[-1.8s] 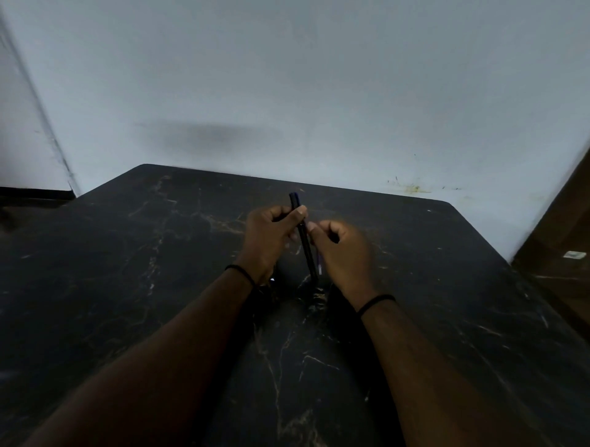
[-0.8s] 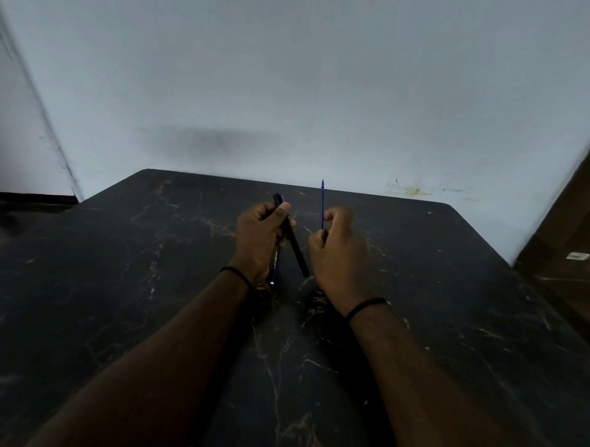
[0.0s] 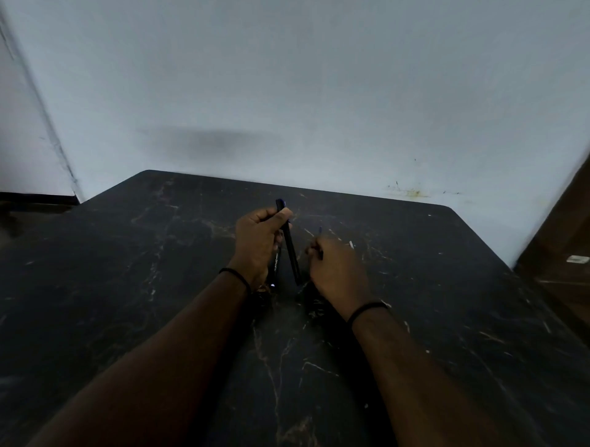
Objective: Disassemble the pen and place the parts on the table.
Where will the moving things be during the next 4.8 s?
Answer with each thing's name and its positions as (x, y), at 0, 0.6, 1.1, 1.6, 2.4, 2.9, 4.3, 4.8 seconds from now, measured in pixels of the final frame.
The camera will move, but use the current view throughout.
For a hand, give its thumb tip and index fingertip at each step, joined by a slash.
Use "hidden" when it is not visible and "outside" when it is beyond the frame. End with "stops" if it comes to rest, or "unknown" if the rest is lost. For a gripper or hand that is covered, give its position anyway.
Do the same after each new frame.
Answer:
black pen barrel: (293, 258) (295, 258) (296, 258) (299, 257) (300, 254) (310, 246) (318, 240) (325, 231)
black pen cap: (281, 208) (282, 208) (282, 209) (282, 208) (294, 207) (265, 198) (279, 236) (308, 223)
pen grip section with blue tip: hidden hidden hidden hidden hidden (293, 225) (337, 209) (350, 213)
blue ink cartridge: (319, 245) (324, 245) (313, 261) (316, 269) stops
left hand: (286, 212)/(291, 219) (287, 212)/(291, 218) (287, 213)/(290, 216) (289, 212)/(292, 216) (297, 208)/(307, 214) (260, 189)/(271, 185) (319, 236)/(319, 257) (321, 233)/(318, 250)
right hand: (311, 246)/(312, 257) (315, 234)/(323, 250) (316, 256)/(315, 256) (312, 225)/(321, 255) (298, 226)/(284, 241) (296, 225)/(304, 255) (332, 214)/(319, 206) (338, 214)/(339, 207)

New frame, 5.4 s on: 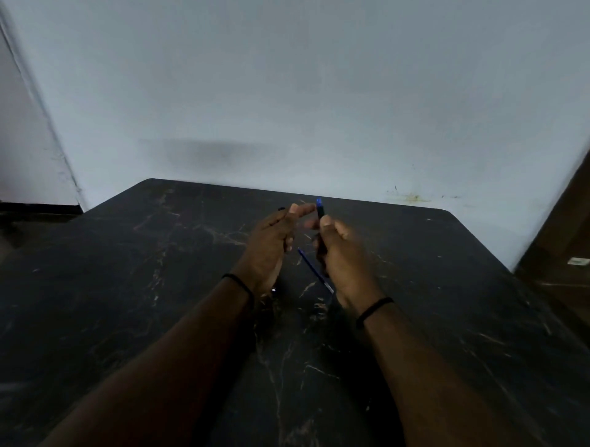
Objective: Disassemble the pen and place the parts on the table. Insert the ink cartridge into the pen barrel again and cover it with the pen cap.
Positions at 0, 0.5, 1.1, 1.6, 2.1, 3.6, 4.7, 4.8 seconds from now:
black pen barrel: (323, 247) (315, 257) (310, 259) (308, 245) (310, 250) (312, 254) (330, 240) (326, 241)
black pen cap: (281, 210) (281, 211) (281, 213) (274, 213) (274, 214) (257, 210) (300, 222) (303, 224)
pen grip section with blue tip: (320, 208) (299, 220) (294, 218) (290, 218) (291, 220) (277, 213) hidden hidden
blue ink cartridge: hidden hidden hidden hidden hidden (297, 232) (356, 206) (348, 206)
left hand: (298, 207)/(313, 208) (299, 221)/(320, 218) (298, 215)/(307, 220) (294, 217)/(302, 217) (298, 218)/(304, 218) (278, 208)/(283, 213) (333, 252)/(330, 240) (334, 255)/(335, 244)
right hand: (327, 218)/(307, 227) (308, 231)/(303, 255) (304, 230)/(287, 250) unknown

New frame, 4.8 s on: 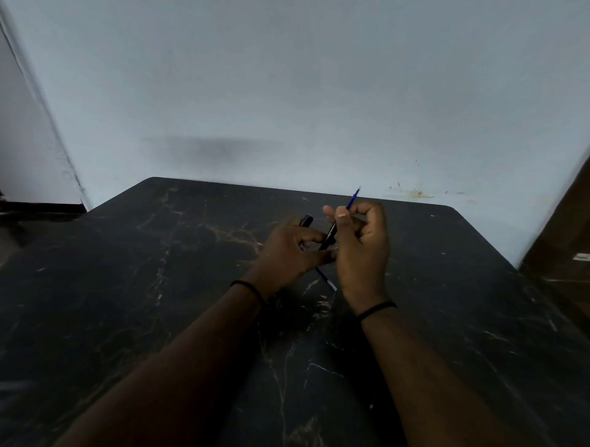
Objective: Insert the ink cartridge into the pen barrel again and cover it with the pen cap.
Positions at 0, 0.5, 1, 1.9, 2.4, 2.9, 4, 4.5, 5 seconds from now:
black pen barrel: (328, 239) (316, 232) (312, 228) (306, 225) (303, 223) (297, 220) (262, 199) (246, 199) (242, 198)
black pen cap: (305, 222) (292, 220) (288, 218) (281, 216) (278, 214) (272, 213) (241, 201) (223, 205) (221, 204)
pen grip section with blue tip: hidden hidden hidden hidden hidden hidden (273, 255) (273, 255) (251, 256)
blue ink cartridge: (321, 273) (321, 273) (321, 273) (321, 273) (310, 269) (335, 218) (258, 171) (240, 172) (237, 171)
blue ink cartridge: (350, 204) (379, 203) (363, 228) hidden hidden hidden hidden (351, 272) (351, 272)
left hand: (337, 253)/(338, 242) (321, 243)/(316, 243) (314, 238)/(309, 241) (310, 234)/(306, 234) (305, 231)/(303, 229) (301, 228)/(297, 224) (272, 206)/(271, 206) (254, 206)/(253, 209) (251, 205)/(249, 208)
right hand: (341, 210)/(346, 213) (395, 198)/(393, 192) (356, 227)/(356, 222) (319, 257)/(326, 258) (309, 263)/(325, 263) (331, 228)/(338, 233) (305, 233)/(302, 237) (280, 244)/(285, 253) (254, 250)/(258, 250)

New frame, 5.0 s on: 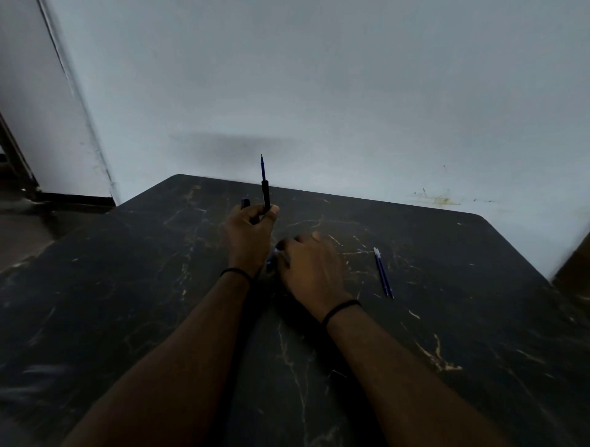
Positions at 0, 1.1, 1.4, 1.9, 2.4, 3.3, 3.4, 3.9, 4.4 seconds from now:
black pen barrel: (266, 199) (284, 216) (292, 219) (294, 219) (297, 220) (314, 227) (317, 227) (325, 229) (324, 230)
black pen cap: (245, 204) (260, 208) (268, 209) (271, 208) (274, 209) (291, 211) (293, 211) (303, 216) (302, 217)
pen grip section with blue tip: (274, 257) (344, 214) (356, 211) (351, 212) (349, 215) (349, 222) (353, 220) (358, 212) (357, 212)
blue ink cartridge: (264, 172) (308, 203) (319, 213) (321, 215) (322, 218) hidden hidden hidden hidden
left hand: (275, 206)/(273, 209) (282, 222)/(280, 218) (287, 225)/(286, 220) (289, 225)/(288, 220) (288, 227)/(288, 222) (304, 234)/(299, 231) (309, 234)/(302, 231) (320, 237)/(308, 238) (320, 238)/(308, 241)
right hand: (277, 251)/(280, 252) (339, 212)/(341, 203) (349, 212)/(354, 201) (345, 214)/(349, 204) (342, 216)/(345, 207) (340, 219)/(342, 219) (345, 217)/(347, 219) (351, 213)/(353, 208) (350, 215)/(351, 208)

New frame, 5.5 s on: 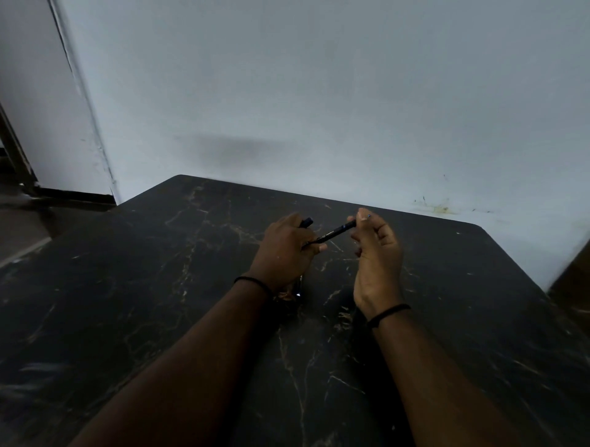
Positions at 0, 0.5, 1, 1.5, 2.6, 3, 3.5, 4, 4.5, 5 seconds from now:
black pen barrel: (329, 236) (329, 236) (326, 237) (328, 240) (333, 243) (337, 240) (337, 236) (330, 245) (312, 256) (313, 256)
black pen cap: (305, 223) (304, 224) (304, 224) (306, 225) (316, 229) (319, 230) (311, 224) (273, 222) (275, 229) (279, 228)
pen grip section with blue tip: (361, 219) (361, 219) (358, 220) (361, 226) (363, 217) (371, 222) (369, 217) (315, 222) (290, 242) (292, 241)
left hand: (321, 245)/(306, 250) (321, 246)/(309, 247) (321, 246)/(306, 251) (324, 248)/(312, 250) (333, 252)/(319, 258) (330, 250)/(320, 252) (332, 241)/(322, 246) (272, 213)/(284, 216) (260, 215)/(276, 219) (267, 214)/(284, 221)
right hand: (359, 218)/(359, 216) (357, 215)/(357, 207) (352, 221)/(350, 215) (350, 221)/(353, 223) (357, 220)/(352, 213) (363, 221)/(356, 216) (354, 221)/(343, 220) (321, 237)/(321, 233) (302, 252)/(300, 245) (303, 252)/(301, 247)

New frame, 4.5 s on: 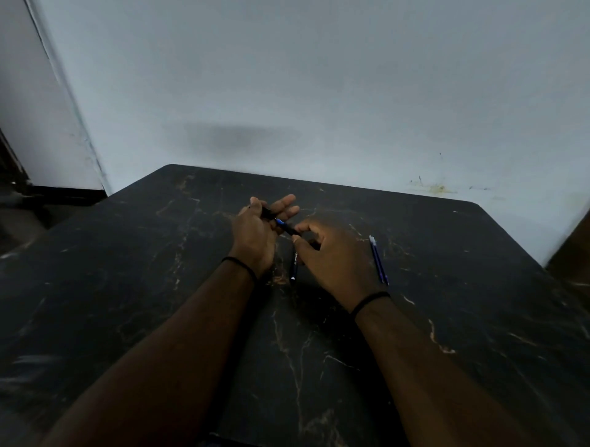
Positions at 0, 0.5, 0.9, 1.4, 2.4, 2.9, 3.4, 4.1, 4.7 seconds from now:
black pen barrel: (305, 239) (306, 238) (310, 235) (318, 232) (315, 235) (312, 234) (316, 260) (309, 259) (308, 259)
black pen cap: (267, 214) (271, 212) (285, 215) (288, 217) (288, 219) (290, 218) (317, 238) (311, 237) (310, 236)
left hand: (252, 200)/(268, 203) (259, 199)/(276, 205) (275, 196)/(289, 206) (274, 202)/(287, 205) (274, 208)/(292, 204) (281, 204)/(297, 199) (279, 215)/(277, 229) (293, 227)/(285, 244) (292, 226)/(282, 243)
right hand: (295, 235)/(293, 228) (296, 235)/(294, 229) (300, 233)/(300, 227) (316, 236)/(315, 226) (307, 230)/(305, 233) (305, 231)/(307, 237) (322, 248)/(332, 264) (308, 244)/(323, 256) (305, 241)/(319, 253)

